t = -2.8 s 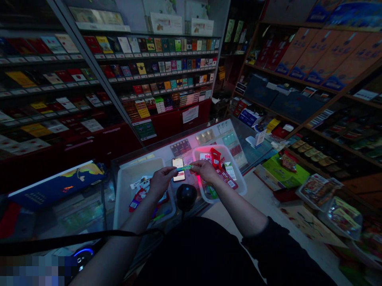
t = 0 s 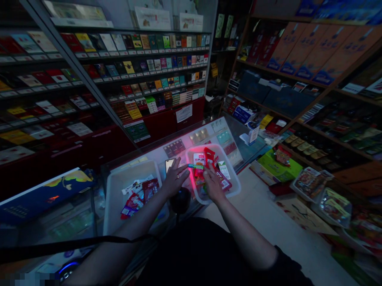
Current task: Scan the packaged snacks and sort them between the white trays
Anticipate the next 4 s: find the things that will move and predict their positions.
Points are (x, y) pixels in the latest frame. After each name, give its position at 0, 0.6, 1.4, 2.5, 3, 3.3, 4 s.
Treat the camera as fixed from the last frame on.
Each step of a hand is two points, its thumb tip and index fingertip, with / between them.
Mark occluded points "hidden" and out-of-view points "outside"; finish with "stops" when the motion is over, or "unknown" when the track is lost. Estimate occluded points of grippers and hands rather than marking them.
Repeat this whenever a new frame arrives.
thin green snack stick: (196, 166) (207, 172) (207, 175) (207, 175) (207, 175) (207, 175) hidden
purple snack stick: hidden hidden (134, 227) (125, 216) (129, 207) (140, 200) (178, 181)
left hand: (189, 172)/(189, 166) (194, 172)/(193, 165) (122, 210)/(128, 205) (115, 214)/(123, 208) (117, 208)/(123, 198) (126, 204)/(129, 203) (162, 183)/(165, 184)
right hand: (204, 171)/(201, 166) (214, 170)/(213, 166) (146, 203)/(144, 196) (140, 219)/(143, 217) (150, 202)/(148, 203) (160, 192)/(159, 192) (195, 173)/(194, 176)

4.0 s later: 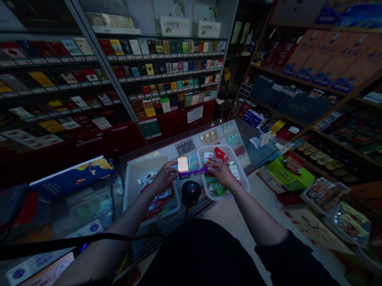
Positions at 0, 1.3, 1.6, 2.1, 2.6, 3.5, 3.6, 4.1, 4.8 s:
purple snack stick: (193, 173) (212, 171) (222, 171) (227, 174) (220, 174) stops
left hand: (178, 174)/(179, 176) (196, 172)/(198, 173) (207, 172)/(208, 172) (214, 174)/(215, 174) (196, 174)/(198, 170) (146, 192)/(151, 188) (146, 191)/(150, 189) (142, 195)/(148, 191) (129, 196)/(128, 198)
right hand: (208, 169)/(207, 171) (226, 168)/(224, 170) (236, 168)/(234, 170) (241, 170)/(239, 171) (222, 161)/(221, 160) (158, 192)/(157, 189) (156, 195)/(155, 190) (153, 204)/(154, 193) (148, 201)/(150, 195)

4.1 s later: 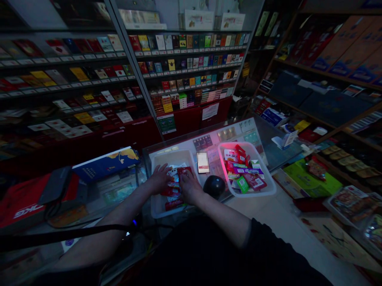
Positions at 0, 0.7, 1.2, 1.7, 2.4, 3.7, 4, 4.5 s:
long thin red snack stick: hidden (168, 186) (171, 176) (179, 170) (199, 165) (221, 170) (222, 170) (225, 169)
left hand: (167, 185)/(172, 181) (159, 184)/(157, 186) (162, 177)/(161, 178) (167, 172)/(165, 174) (188, 168)/(187, 168) (210, 169)/(210, 171) (211, 170)/(210, 171) (214, 168)/(214, 169)
right hand: (180, 193)/(179, 183) (175, 191)/(176, 186) (184, 179)/(184, 177) (195, 171)/(195, 172) (217, 164)/(217, 167) (240, 168)/(237, 169) (240, 169)/(237, 170) (244, 168)/(241, 169)

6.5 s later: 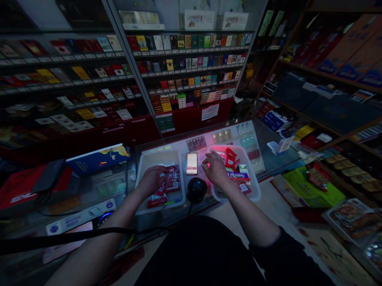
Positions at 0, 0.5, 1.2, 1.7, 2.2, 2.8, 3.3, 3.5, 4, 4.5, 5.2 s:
white and red snack pouch: (158, 188) (158, 188) (153, 183) (149, 182) (147, 172) (162, 164) (185, 161) (191, 163) (198, 164) (199, 164) (210, 158)
left hand: (166, 175)/(168, 173) (148, 187)/(154, 183) (147, 186)/(153, 186) (139, 186)/(147, 186) (135, 182)/(137, 180) (155, 172)/(156, 175) (175, 165)/(176, 166) (181, 165)/(182, 166) (186, 166)/(188, 168) (187, 166)/(188, 167) (199, 163)/(199, 165)
right hand: (203, 165)/(202, 164) (171, 176)/(171, 176) (164, 185)/(164, 187) (160, 183)/(156, 188) (157, 182)/(161, 183) (174, 169)/(176, 173) (194, 164)/(195, 167) (200, 165)/(200, 168) (205, 168)/(205, 170) (205, 168)/(204, 171) (219, 160)/(218, 164)

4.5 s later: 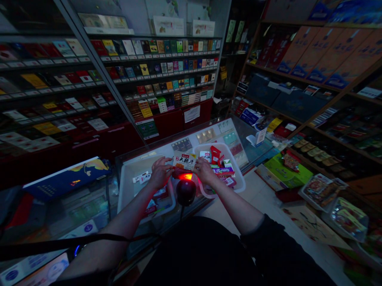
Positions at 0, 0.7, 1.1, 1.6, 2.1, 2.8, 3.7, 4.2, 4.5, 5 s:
white and red snack pouch: (184, 165) (195, 158) (208, 157) (217, 163) (215, 165) stops
short red snack bar: (147, 214) (147, 214) (147, 214) (147, 214) (147, 214) (147, 214) (148, 205) (153, 189) (158, 181) (174, 169)
left hand: (173, 170)/(174, 171) (185, 165)/(185, 167) (201, 165)/(200, 166) (212, 169)/(211, 168) (196, 170)/(196, 167) (136, 210)/(142, 204) (133, 212)/(137, 210) (143, 199)/(144, 191) (149, 186)/(145, 182) (168, 182)/(164, 169)
right hand: (191, 169)/(191, 171) (204, 159)/(204, 163) (218, 157)/(216, 161) (228, 160)/(228, 162) (215, 156)/(215, 157) (167, 177)/(166, 176) (151, 205)/(150, 201) (161, 190)/(155, 183) (168, 183)/(166, 175) (183, 176)/(181, 168)

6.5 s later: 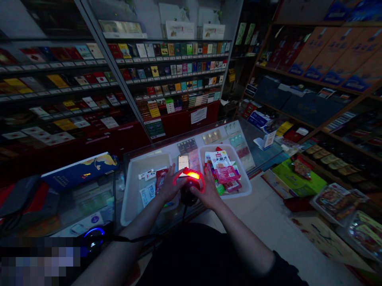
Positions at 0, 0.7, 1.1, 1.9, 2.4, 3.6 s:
short red snack bar: (190, 174) (215, 149) hidden hidden hidden hidden
dark red snack packet: (162, 180) (162, 180) (162, 180) (155, 182) (154, 184) (164, 176)
left hand: (187, 178)/(185, 170) (208, 155)/(202, 145) (181, 158)/(176, 150) (155, 190)/(152, 184) (156, 190)/(154, 190) (151, 180)/(152, 181)
right hand: (190, 189)/(196, 171) (215, 153)/(226, 143) (209, 157)/(218, 147) (156, 188)/(162, 172) (153, 194)/(154, 185) (176, 168)/(177, 171)

